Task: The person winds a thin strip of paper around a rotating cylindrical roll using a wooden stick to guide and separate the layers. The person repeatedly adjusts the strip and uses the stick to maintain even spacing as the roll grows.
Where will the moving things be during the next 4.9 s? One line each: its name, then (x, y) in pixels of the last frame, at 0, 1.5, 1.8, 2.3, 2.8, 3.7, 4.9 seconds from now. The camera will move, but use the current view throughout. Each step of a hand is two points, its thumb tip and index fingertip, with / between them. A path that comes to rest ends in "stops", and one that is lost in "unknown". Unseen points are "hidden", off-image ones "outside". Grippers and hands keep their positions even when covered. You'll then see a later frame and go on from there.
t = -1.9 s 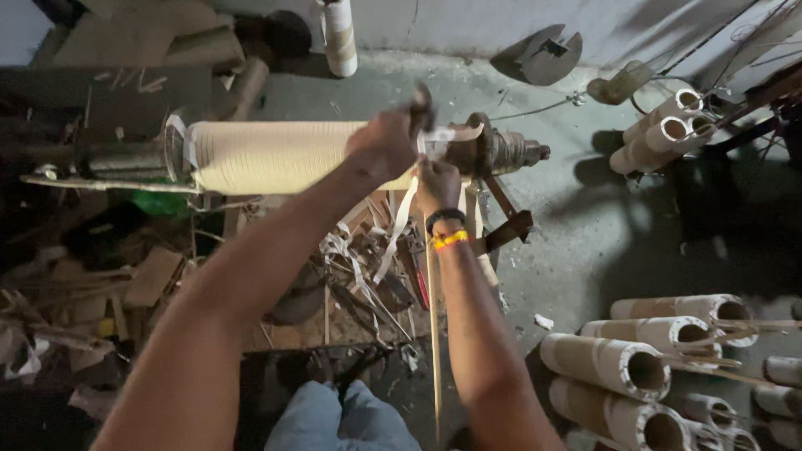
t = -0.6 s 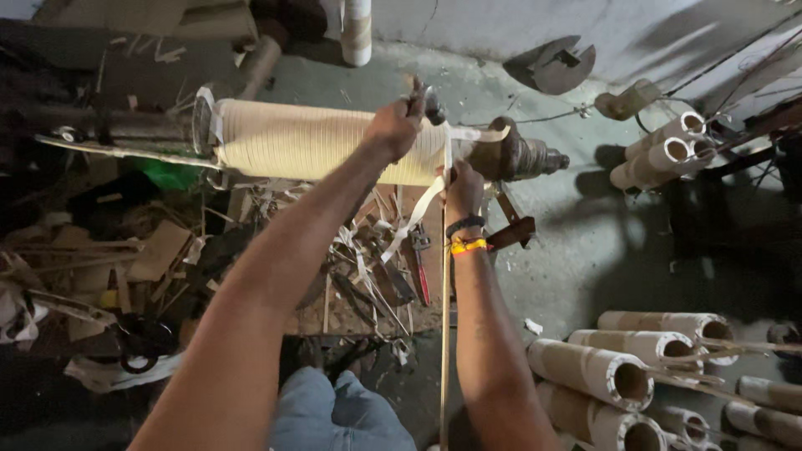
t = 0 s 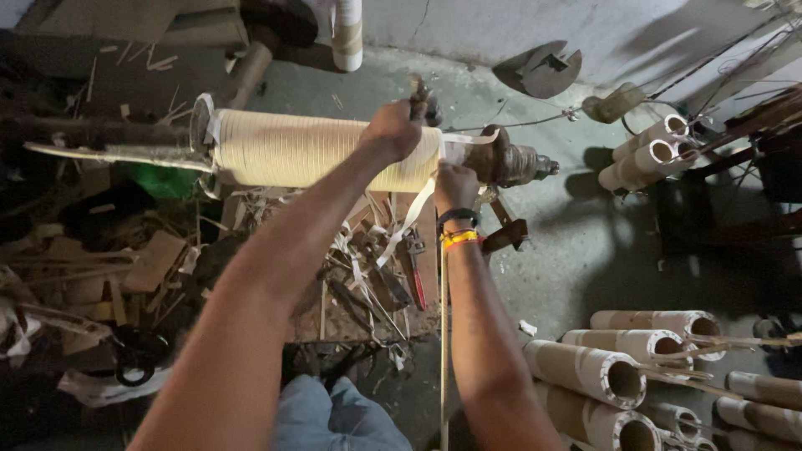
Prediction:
white cloth tape: (416, 208) (435, 215) (443, 212) (459, 220) (444, 216) (341, 238) (322, 244)
left hand: (425, 104)/(418, 110) (353, 265)/(342, 252) (422, 223)/(403, 192) (452, 255)/(455, 254) (441, 239)/(450, 238) (299, 265)/(298, 254) outside
right hand: (443, 161)/(436, 171) (458, 175)/(452, 192) (458, 169)/(449, 189) (457, 179)/(442, 186) (451, 206)/(451, 211) (280, 244)/(282, 236) (319, 126)/(324, 115)

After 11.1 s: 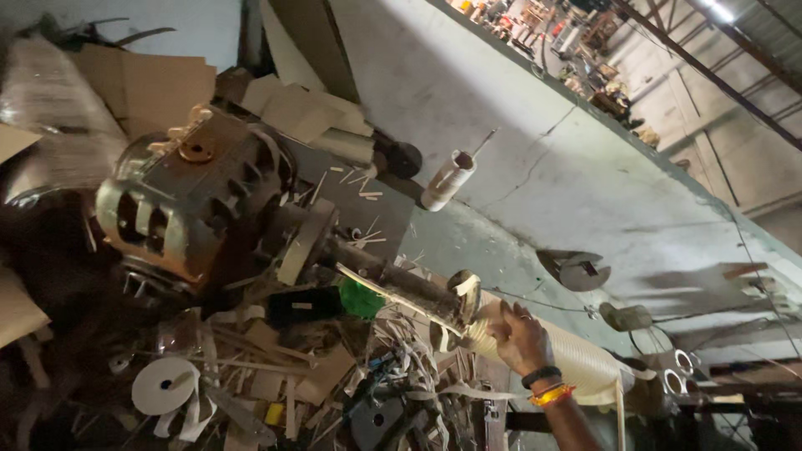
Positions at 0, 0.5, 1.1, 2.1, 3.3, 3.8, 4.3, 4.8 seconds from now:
right hand: (491, 328)/(502, 302) (488, 328)/(501, 302) (488, 328)/(500, 304) (471, 365)/(501, 339) outside outside outside outside

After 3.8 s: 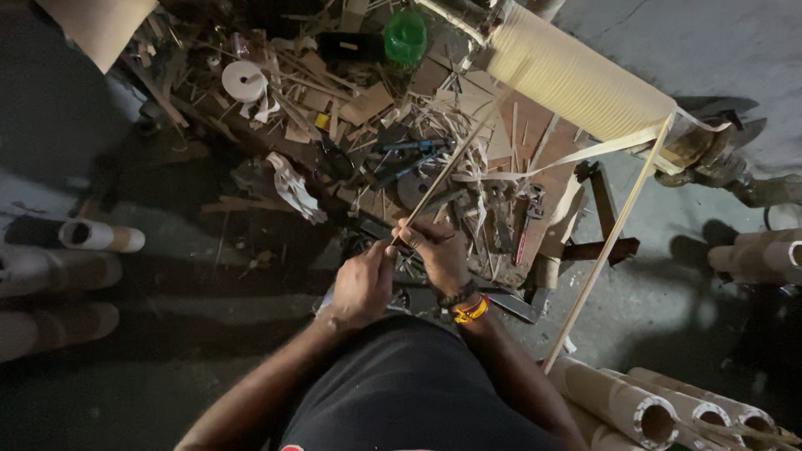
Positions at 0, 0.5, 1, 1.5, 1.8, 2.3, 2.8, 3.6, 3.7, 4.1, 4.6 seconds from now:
bunch of thin tan strips: (439, 179) (429, 188) (415, 176) (419, 169) (413, 176) (417, 178) (431, 182) (435, 188) (436, 188) (438, 193) (439, 195)
left hand: (392, 252)/(391, 242) (386, 257)/(390, 246) (373, 251)/(379, 234) (353, 241)/(358, 233) (349, 235)/(354, 231) (361, 234)/(367, 229) (375, 235)/(380, 232) (371, 242)/(375, 235) (369, 242)/(373, 235) (365, 249)/(367, 246) (364, 251)/(366, 248)
right hand: (406, 232)/(404, 223) (408, 226)/(401, 218) (399, 207)/(396, 200) (437, 138)/(509, 93) (433, 145)/(496, 94) (437, 156)/(482, 120) (452, 162)/(488, 130) (468, 162)/(499, 133) (471, 162)/(502, 134) (481, 161)/(515, 132) (480, 165)/(520, 135)

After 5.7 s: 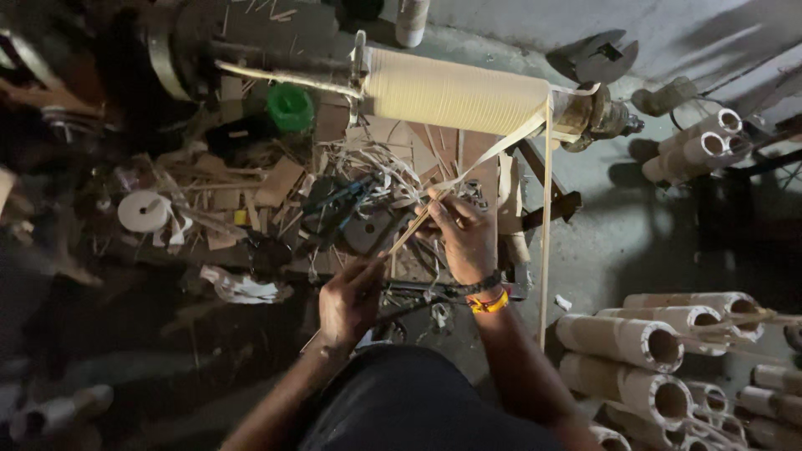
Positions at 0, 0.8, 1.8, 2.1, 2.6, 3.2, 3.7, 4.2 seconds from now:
bunch of thin tan strips: (403, 238) (347, 208) (333, 207) (365, 212) (362, 212) (352, 214) (333, 260) (403, 252)
single thin tan strip: hidden hidden (23, 257) (30, 253) (40, 261) (42, 264) (298, 202) (388, 246)
left hand: (379, 276)/(383, 260) (341, 233)/(341, 217) (106, 233)/(107, 228) (21, 254)/(20, 252) (55, 261)/(51, 271) (70, 270)/(77, 279) (263, 311)/(258, 292) (328, 335)/(327, 315)
right hand: (436, 206)/(430, 191) (387, 157)/(385, 156) (366, 143)/(378, 120) (406, 152)/(419, 126) (402, 146)/(420, 117) (385, 150)/(397, 123) (384, 183)/(392, 156) (441, 206)/(455, 173)

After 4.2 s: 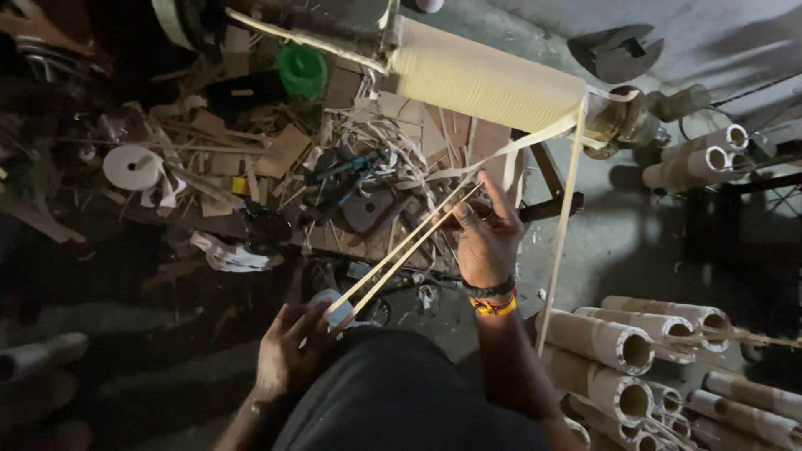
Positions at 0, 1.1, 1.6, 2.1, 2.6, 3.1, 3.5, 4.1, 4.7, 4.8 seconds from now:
bunch of thin tan strips: (414, 249) (428, 269) (425, 268) (422, 273) (410, 242) (436, 174) (466, 162) (490, 131) stops
single thin tan strip: (401, 244) (425, 267) (428, 269) (425, 274) (410, 240) hidden hidden hidden hidden hidden
left hand: (325, 324)/(326, 303) (355, 336)/(361, 317) (347, 338)/(351, 314) (342, 338)/(345, 323) (365, 283)/(368, 255) (422, 195)/(428, 173) (452, 178)/(456, 164) (481, 152)/(483, 145) stops
right hand: (460, 208)/(479, 174) (487, 225)/(509, 189) (486, 226)/(507, 191) (473, 230)/(495, 196) (457, 208)/(479, 183) (456, 163)/(485, 139) (488, 152)/(494, 145) (500, 107)/(511, 96) (495, 109)/(497, 93) (494, 112)/(495, 93)

